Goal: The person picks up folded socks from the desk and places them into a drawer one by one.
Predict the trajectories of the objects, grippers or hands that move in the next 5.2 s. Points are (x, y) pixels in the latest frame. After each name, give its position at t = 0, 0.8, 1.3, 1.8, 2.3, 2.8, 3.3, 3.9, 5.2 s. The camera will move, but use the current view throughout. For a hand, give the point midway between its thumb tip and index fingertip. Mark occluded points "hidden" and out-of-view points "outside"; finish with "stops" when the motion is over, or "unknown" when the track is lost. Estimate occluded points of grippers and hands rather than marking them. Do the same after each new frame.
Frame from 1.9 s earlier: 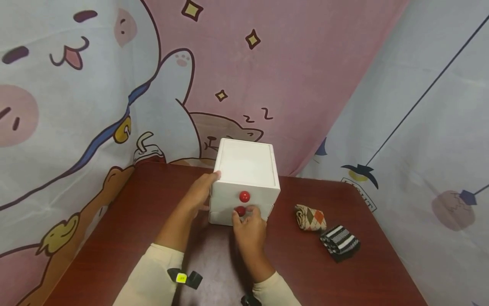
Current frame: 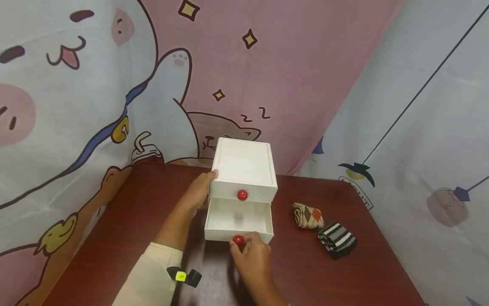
right hand: (241, 242) (248, 244) (272, 228) (295, 215) (305, 213) (308, 216) (309, 213) (309, 212) (306, 215)

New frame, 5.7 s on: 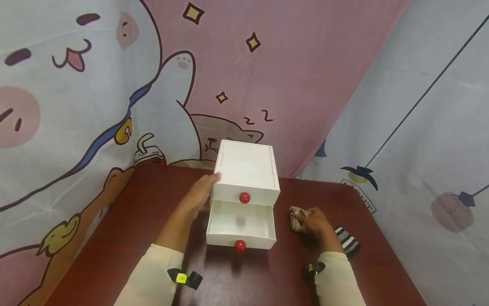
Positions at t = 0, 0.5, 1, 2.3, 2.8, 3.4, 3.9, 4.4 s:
folded beige argyle socks: (300, 219) (300, 220) (296, 219) (293, 218) (271, 220) (258, 219) (244, 220) (239, 221)
right hand: (306, 215) (305, 216) (302, 215) (294, 211) (273, 215) (260, 214) (251, 215) (246, 216)

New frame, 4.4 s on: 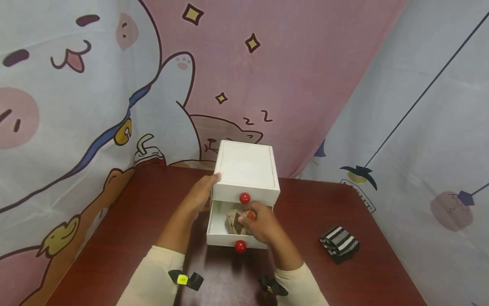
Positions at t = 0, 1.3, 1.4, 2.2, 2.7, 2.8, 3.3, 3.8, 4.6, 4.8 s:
white drawer with red knob: (241, 238) (241, 238) (241, 238) (241, 238) (241, 238) (240, 238) (241, 234) (240, 222) (241, 212) (241, 212)
right hand: (246, 216) (251, 217) (249, 223) (241, 248) (243, 249) (243, 249) (243, 245) (242, 231) (245, 216) (244, 216)

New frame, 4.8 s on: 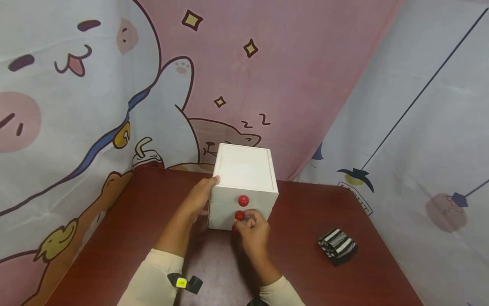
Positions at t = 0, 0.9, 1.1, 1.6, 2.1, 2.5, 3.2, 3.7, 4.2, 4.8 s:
white drawer with red knob: (232, 224) (232, 224) (234, 224) (235, 224) (236, 234) (236, 243) (235, 254) (235, 261) stops
right hand: (243, 219) (239, 229) (239, 230) (239, 231) (240, 244) (240, 254) (238, 268) (239, 275) (247, 272) (289, 241)

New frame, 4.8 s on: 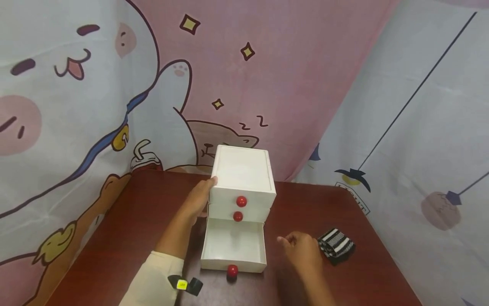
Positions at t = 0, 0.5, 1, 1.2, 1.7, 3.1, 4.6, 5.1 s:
folded black-and-white striped socks: (336, 246) (336, 246) (336, 246) (336, 246) (329, 241) (322, 229) (259, 235) (242, 239)
right hand: (287, 241) (315, 225) (337, 224) (346, 230) (349, 239) (332, 223) (263, 229) (247, 232)

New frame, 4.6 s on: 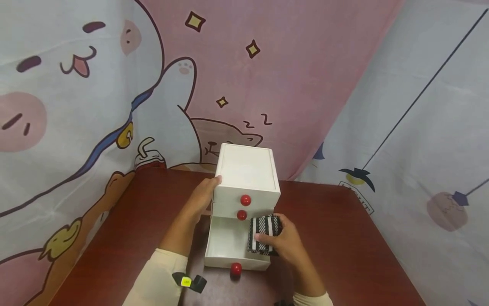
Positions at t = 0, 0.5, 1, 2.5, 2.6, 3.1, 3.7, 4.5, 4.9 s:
folded black-and-white striped socks: (264, 235) (247, 237) (237, 241) (245, 241) stops
right hand: (268, 228) (251, 231) (243, 233) (249, 237) (248, 240) (241, 251) (240, 271) stops

